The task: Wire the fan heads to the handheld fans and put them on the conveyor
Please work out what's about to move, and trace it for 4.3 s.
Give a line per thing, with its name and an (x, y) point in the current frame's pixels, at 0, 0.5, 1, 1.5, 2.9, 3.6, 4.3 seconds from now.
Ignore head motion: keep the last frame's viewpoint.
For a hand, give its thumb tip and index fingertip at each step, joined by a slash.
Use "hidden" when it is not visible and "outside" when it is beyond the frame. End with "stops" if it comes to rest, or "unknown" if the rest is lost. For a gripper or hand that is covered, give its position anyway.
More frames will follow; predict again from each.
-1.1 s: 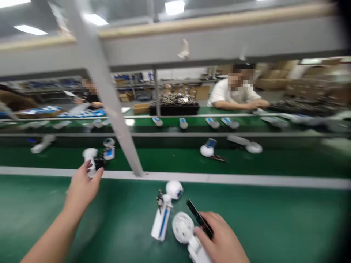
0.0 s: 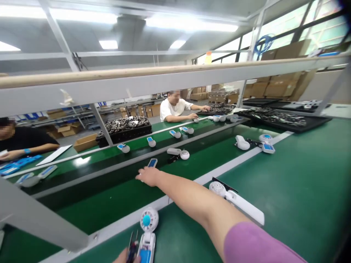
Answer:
white handheld fan with blue battery: (146, 240) (154, 235) (161, 231) (162, 234) (171, 250) (166, 246) (163, 230)
white handheld fan with blue battery: (150, 168) (199, 221) (229, 211) stops
right hand: (149, 178)/(137, 173) (186, 205)/(184, 190) (168, 227)/(168, 228) (172, 234)/(168, 236) (186, 251)/(191, 254) (187, 246)/(177, 243) (170, 223)/(170, 222)

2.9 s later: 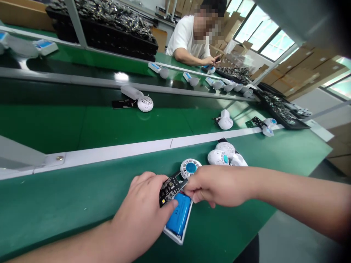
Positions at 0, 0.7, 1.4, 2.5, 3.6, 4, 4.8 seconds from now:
white handheld fan with blue battery: (183, 201) (181, 198) (179, 180) (185, 174) (201, 175) (185, 189) hidden
left hand: (170, 200)/(169, 185) (164, 181)/(171, 177) (156, 165)/(157, 159) (157, 165)/(159, 160) (154, 171)/(165, 164) (144, 161)/(149, 154) unknown
right hand: (195, 201)/(203, 204) (194, 195)/(183, 191) (174, 170)/(171, 169) (163, 167)/(160, 172) (165, 168)/(164, 173) (163, 165)/(158, 167) (162, 170)/(166, 176)

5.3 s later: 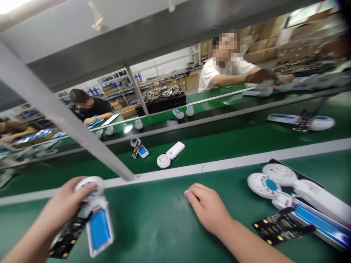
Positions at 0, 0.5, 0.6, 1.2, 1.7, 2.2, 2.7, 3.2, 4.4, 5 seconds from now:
white handheld fan with blue battery: hidden (189, 210) (191, 209) (188, 198) (188, 196) (190, 194) (193, 194) (192, 193) (154, 155) (154, 155)
white handheld fan with blue battery: (170, 155) (170, 155) (170, 155) (170, 155) (170, 155) (170, 155) (170, 155) (170, 155) (89, 173) (192, 223)
right hand: (188, 192)/(188, 202) (194, 189)/(190, 196) (193, 190)/(190, 195) (192, 194)/(187, 196) (190, 188)/(189, 193) (186, 194)/(185, 198) (188, 197)/(189, 202) (187, 195)/(186, 201) stops

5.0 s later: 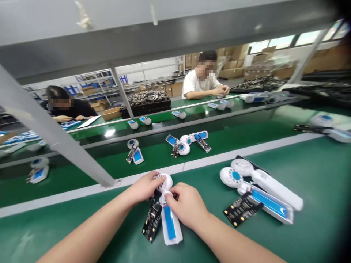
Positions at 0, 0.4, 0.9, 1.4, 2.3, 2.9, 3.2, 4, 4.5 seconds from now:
white handheld fan with blue battery: (168, 209) (175, 192) (173, 189) (174, 187) (171, 192) (173, 192) (172, 192) (166, 192) (128, 155)
left hand: (165, 176)/(164, 180) (163, 205)/(161, 186) (163, 190)/(165, 184) (163, 194)/(168, 186) (165, 192)/(164, 184) (163, 197)/(171, 186) (162, 197)/(171, 185) (173, 182)/(180, 176) (98, 177)/(104, 179)
right hand: (168, 192)/(168, 197) (172, 186)/(168, 185) (171, 191)/(168, 193) (170, 194)/(169, 196) (170, 195)/(168, 197) (171, 196)/(170, 200) (171, 196)/(170, 200) (176, 178)/(175, 182) (173, 182)/(173, 176)

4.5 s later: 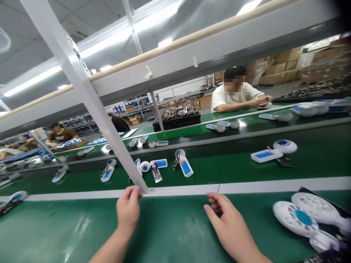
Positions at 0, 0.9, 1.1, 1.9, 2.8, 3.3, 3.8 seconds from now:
white handheld fan with blue battery: (137, 168) (126, 218) (158, 247) (206, 227) (199, 219) (200, 221) (201, 226)
left hand: (138, 182)/(142, 184) (114, 230)/(113, 203) (143, 261)/(158, 218) (187, 222)/(190, 225) (191, 215)/(193, 209) (192, 217)/(197, 210) (194, 222)/(201, 212)
right hand: (208, 203)/(207, 196) (202, 213)/(200, 213) (197, 232)/(186, 215) (198, 234)/(210, 243) (206, 223)/(198, 225) (204, 220)/(203, 227) (201, 219)/(202, 229)

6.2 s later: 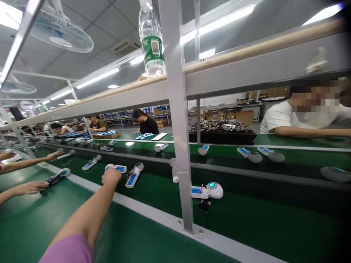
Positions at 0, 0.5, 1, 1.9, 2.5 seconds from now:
white handheld fan with blue battery: (115, 169) (119, 195) (130, 262) outside outside

